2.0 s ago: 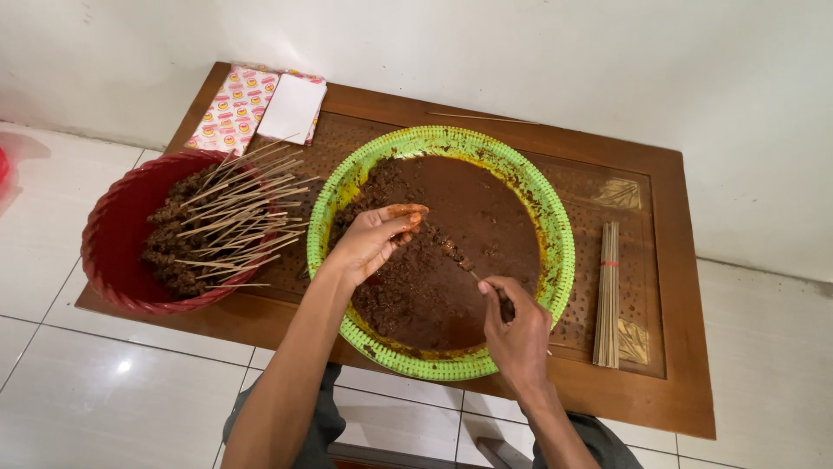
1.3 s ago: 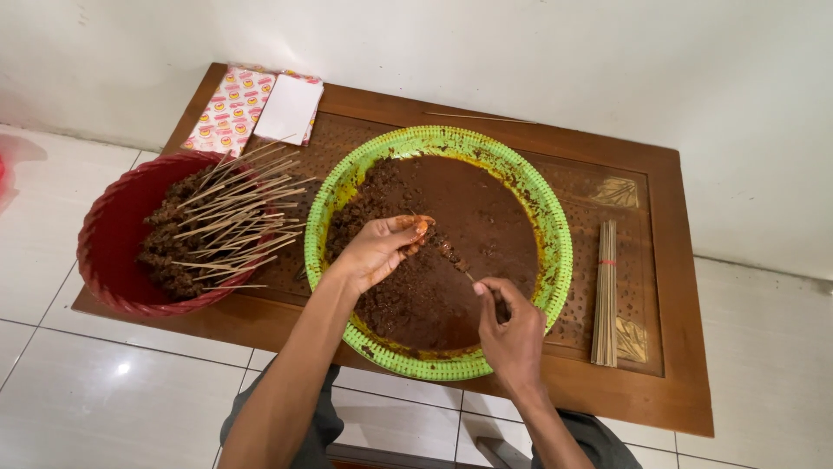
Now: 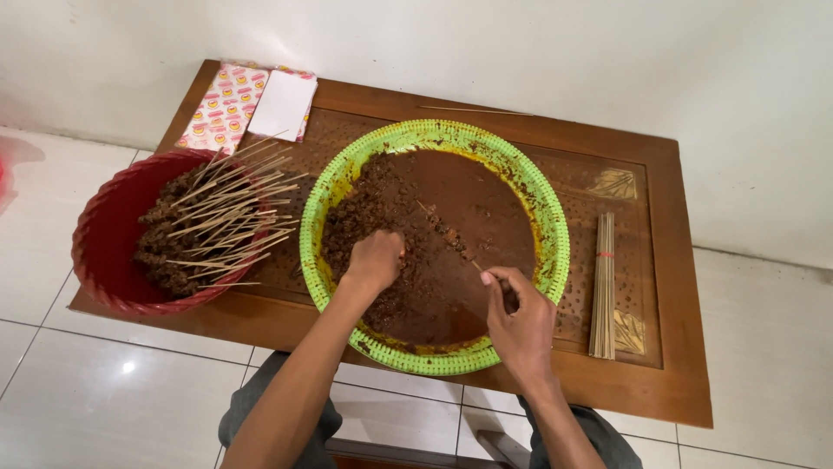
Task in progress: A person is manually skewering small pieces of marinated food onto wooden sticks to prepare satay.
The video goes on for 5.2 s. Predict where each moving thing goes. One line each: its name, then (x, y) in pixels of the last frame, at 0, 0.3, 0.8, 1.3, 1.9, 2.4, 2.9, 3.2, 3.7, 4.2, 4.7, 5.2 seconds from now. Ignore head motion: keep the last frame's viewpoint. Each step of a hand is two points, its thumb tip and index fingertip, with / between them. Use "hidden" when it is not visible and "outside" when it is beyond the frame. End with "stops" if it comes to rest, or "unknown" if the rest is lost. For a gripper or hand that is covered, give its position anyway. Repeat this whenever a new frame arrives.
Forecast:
wooden skewer with marinated meat: (470, 259) (468, 261) (460, 261) (461, 260) (471, 256) (300, 213) hidden hidden hidden hidden hidden hidden
wooden skewer: hidden hidden hidden hidden hidden hidden hidden hidden hidden (603, 300) (608, 308) (594, 318)
left hand: (392, 263)/(394, 262) (398, 241)/(403, 235) (399, 203)/(403, 198) (411, 212)/(413, 204) (398, 189)/(414, 200) (436, 233)/(443, 223) (460, 299)/(443, 305) (419, 273)/(420, 275) (377, 252)/(368, 232) (411, 261)/(401, 236) (408, 261)/(397, 235) (402, 250)/(391, 228)
right hand: (493, 277)/(482, 281) (490, 277)/(481, 281) (483, 279)/(474, 282) (484, 279)/(474, 283) (492, 277)/(483, 277) (329, 236)/(324, 228) (202, 251)/(193, 242) (359, 199)/(342, 185) (571, 268)/(574, 270) (611, 322)/(612, 331) (606, 355)/(604, 357) (608, 377)/(604, 379)

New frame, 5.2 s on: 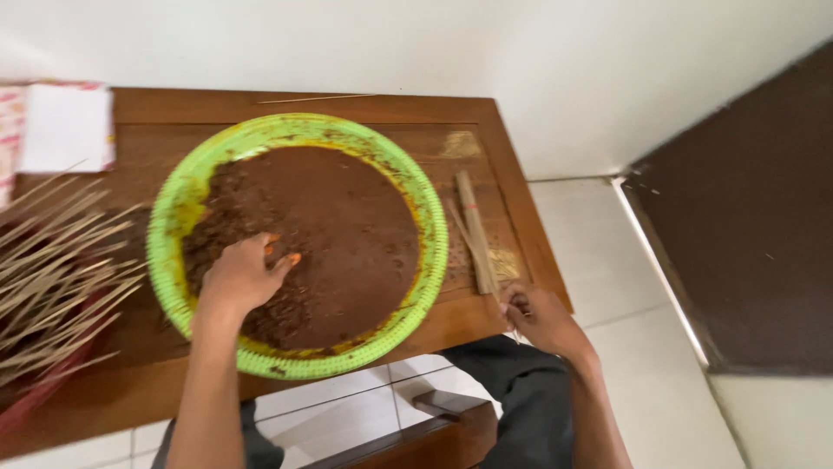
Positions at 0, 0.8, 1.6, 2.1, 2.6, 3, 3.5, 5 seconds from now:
wooden skewer: (479, 263) (416, 178) (403, 206) (401, 214) (401, 215) (378, 220) (358, 246) (359, 249)
left hand: (291, 260)/(270, 240) (210, 295)/(219, 267) (228, 279)/(218, 259) (220, 280)/(220, 255) (237, 276)/(236, 274) (286, 219)/(272, 209) (285, 208)/(283, 203) (291, 215)/(289, 207)
right hand: (503, 306)/(500, 310) (432, 209)/(416, 195) (417, 223)/(397, 209) (414, 230)/(393, 216) (415, 233)/(394, 217) (399, 243)/(381, 232) (376, 259)/(358, 254) (379, 261)/(361, 255)

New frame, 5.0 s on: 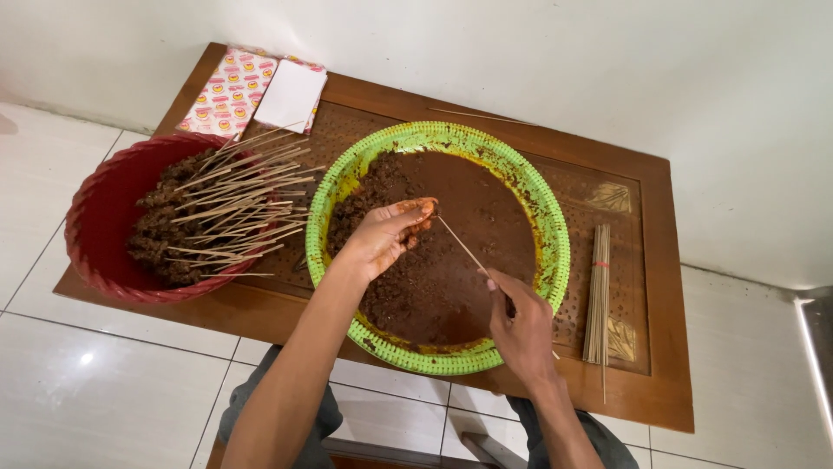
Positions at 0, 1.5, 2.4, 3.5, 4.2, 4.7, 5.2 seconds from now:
wooden skewer: (479, 264) (474, 255) (499, 245) (487, 252) (488, 255) (476, 263) (477, 263)
left hand: (431, 212)/(430, 205) (452, 238)/(452, 228) (343, 257)/(348, 259) (369, 275)/(371, 256) (415, 220)/(413, 210) (409, 190)/(412, 186) (407, 190)/(408, 185)
right hand: (494, 283)/(479, 270) (501, 278)/(488, 278) (522, 275)/(509, 272) (514, 277)/(501, 275) (514, 280)/(501, 279) (501, 286)/(490, 286) (500, 287)/(490, 288)

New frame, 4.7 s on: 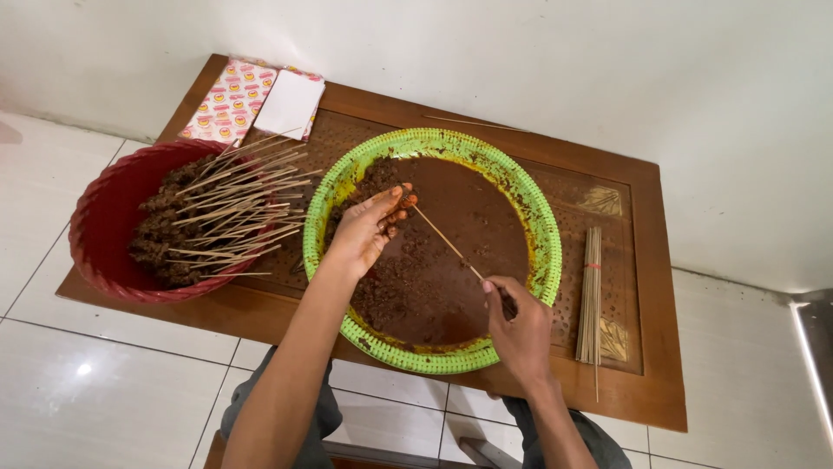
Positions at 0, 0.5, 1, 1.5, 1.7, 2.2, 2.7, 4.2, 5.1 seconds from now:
wooden skewer: (467, 263) (468, 263) (471, 264) (474, 264) (471, 268) (475, 274) (475, 273) (481, 266) (484, 261)
left hand: (402, 193)/(405, 189) (400, 193)/(402, 188) (409, 200)/(409, 195) (419, 206)/(415, 202) (418, 204)/(418, 201) (430, 214)/(428, 212) (431, 218)/(427, 214) (474, 260)/(472, 247) (453, 227)/(451, 222)
right hand: (491, 285)/(481, 285) (490, 286)/(481, 287) (495, 285)/(484, 285) (494, 286)/(482, 286) (492, 288)/(479, 288) (489, 290)/(480, 289) (490, 287)/(479, 285) (492, 277)/(489, 280) (504, 282)/(498, 276)

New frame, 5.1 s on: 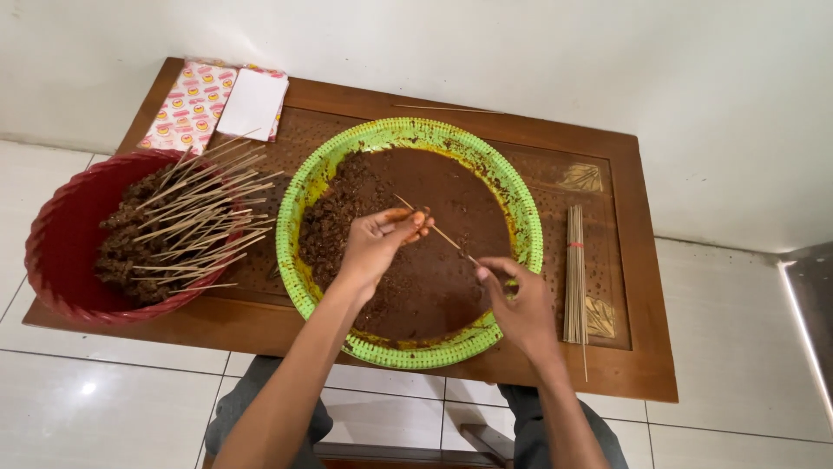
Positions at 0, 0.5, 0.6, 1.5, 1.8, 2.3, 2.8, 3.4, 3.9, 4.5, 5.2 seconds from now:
wooden skewer: (461, 250) (456, 250) (457, 251) (452, 248) (453, 248) (491, 226) (486, 232) (469, 246) (453, 259) (455, 260) (457, 265)
left hand: (425, 219)/(423, 213) (428, 230)/(423, 222) (429, 232)/(425, 224) (441, 246)/(437, 235) (446, 243)/(440, 235) (325, 244)/(323, 226) (331, 238)/(325, 223) (380, 211)/(383, 198) (377, 196)/(385, 189) (383, 204)/(388, 197) (387, 227)/(392, 215)
right hand: (482, 271)/(476, 265) (479, 270)/(472, 269) (480, 268)/(472, 266) (474, 266)/(466, 265) (471, 265)/(464, 264) (511, 262)/(506, 253) (509, 268)/(503, 257) (489, 279)/(485, 267) (474, 283)/(473, 270) stops

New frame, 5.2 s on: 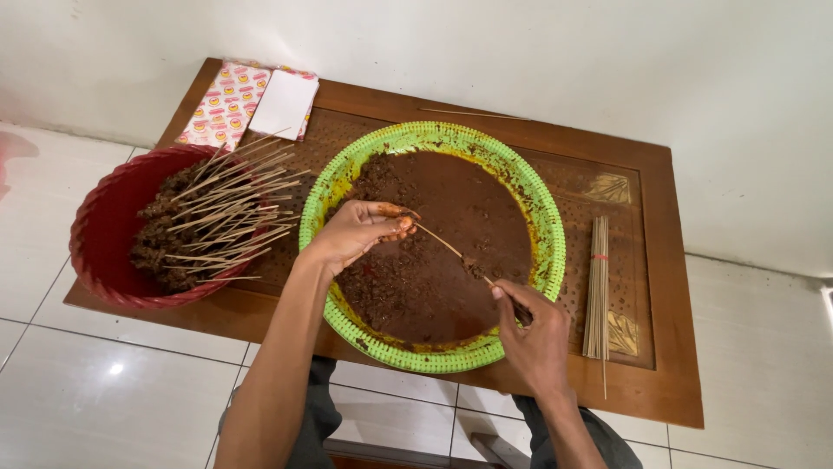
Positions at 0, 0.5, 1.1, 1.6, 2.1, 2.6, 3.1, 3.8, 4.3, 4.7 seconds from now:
wooden skewer: (476, 270) (462, 270) (458, 268) (463, 261) (466, 261) (501, 248) (500, 248) (502, 249) (466, 263) (461, 265)
left hand: (408, 229)/(413, 217) (412, 201)/(417, 196) (430, 223)/(435, 216) (448, 231)/(452, 228) (453, 238)/(454, 231) (357, 240)/(362, 227) (364, 237)/(364, 239) (388, 213)/(392, 208) (396, 204)/(406, 194) (396, 199)/(400, 180)
right hand: (497, 294)/(496, 280) (476, 294)/(470, 284) (470, 297)/(463, 286) (475, 289)/(467, 280) (482, 288)/(471, 279) (518, 278)/(511, 269) (519, 279)/(513, 271) (521, 280)/(514, 272) (485, 294)/(481, 280) (482, 293)/(480, 278)

